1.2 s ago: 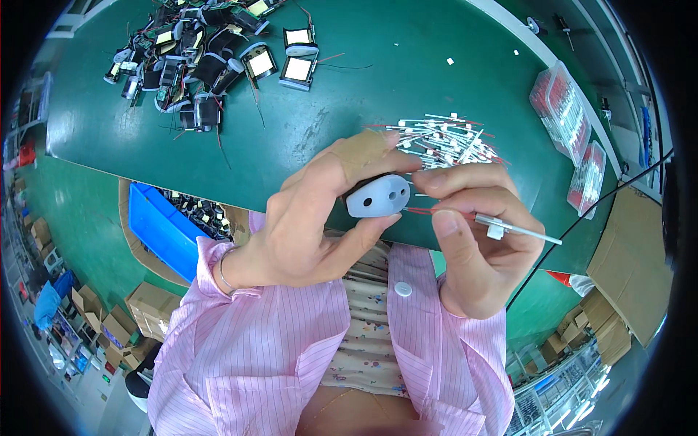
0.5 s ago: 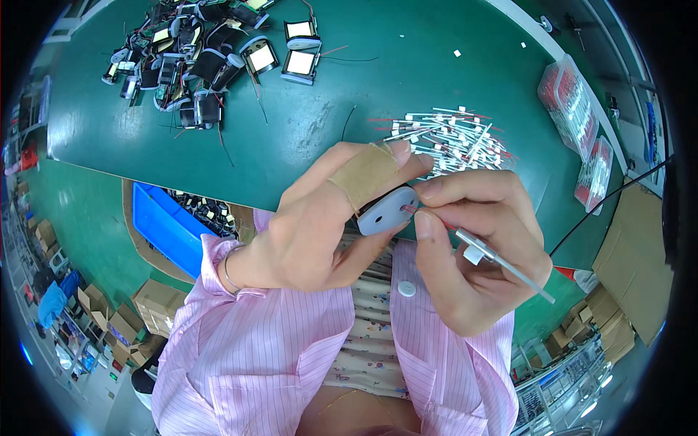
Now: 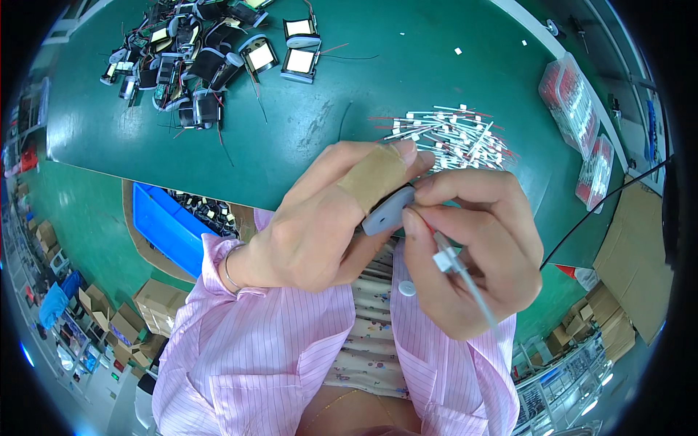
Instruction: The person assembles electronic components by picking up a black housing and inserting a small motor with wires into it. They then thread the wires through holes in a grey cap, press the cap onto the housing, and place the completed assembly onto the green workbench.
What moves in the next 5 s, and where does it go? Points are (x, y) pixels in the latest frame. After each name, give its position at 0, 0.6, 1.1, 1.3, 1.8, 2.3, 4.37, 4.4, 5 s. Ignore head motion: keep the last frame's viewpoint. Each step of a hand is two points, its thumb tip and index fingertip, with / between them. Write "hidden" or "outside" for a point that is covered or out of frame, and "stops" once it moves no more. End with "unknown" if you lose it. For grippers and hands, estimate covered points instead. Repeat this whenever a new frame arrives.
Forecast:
black housing with grey cap: (387, 209) (382, 218) (386, 231) (387, 163) outside stops
thin white rod component with red wires: (453, 259) (413, 216) (417, 234) (411, 164) (492, 7) stops
black housing with grey cap: (301, 31) (301, 31) (301, 31) (301, 31) hidden hidden (385, 172) (386, 177) (394, 199)
thin white rod component with red wires: hidden hidden hidden hidden hidden (496, 83) (496, 187) (496, 188) (489, 241)
black housing with grey cap and pale panel: (300, 63) (300, 63) (300, 63) (300, 63) (301, 66) (301, 67) (313, 74) stops
left hand: (375, 202)/(419, 138) (398, 253)/(411, 187) (388, 252)/(400, 207) (394, 184)/(398, 142) (282, 48)/(321, 23) (291, 43)/(326, 22) (385, 200)/(397, 154) (388, 199)/(397, 153) (399, 218)/(402, 164)
right hand: (412, 217)/(423, 212) (424, 215)/(429, 199) (421, 226)/(430, 211) (426, 179)/(426, 173) (486, 70)/(477, 64) (491, 88)/(489, 71) (436, 189)/(446, 173) (436, 188)/(447, 171) (428, 219)/(448, 206)

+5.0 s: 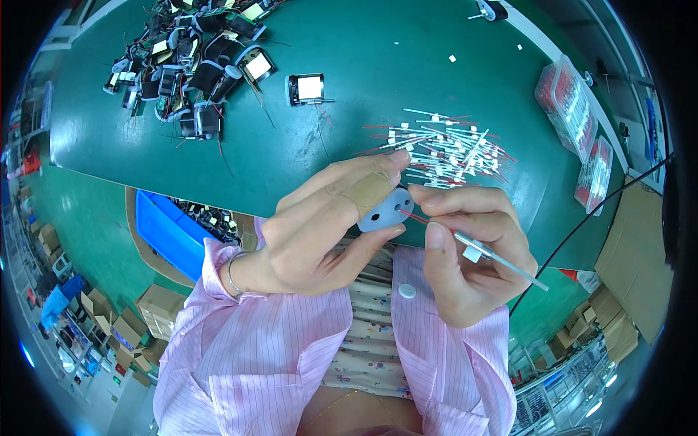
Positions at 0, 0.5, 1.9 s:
black housing with grey cap: (384, 209) (380, 213) (378, 227)
thin white rod component with red wires: (478, 249) (459, 252) (434, 242)
right hand: (418, 228)/(437, 215) (417, 224)/(430, 218) (403, 243)/(406, 215)

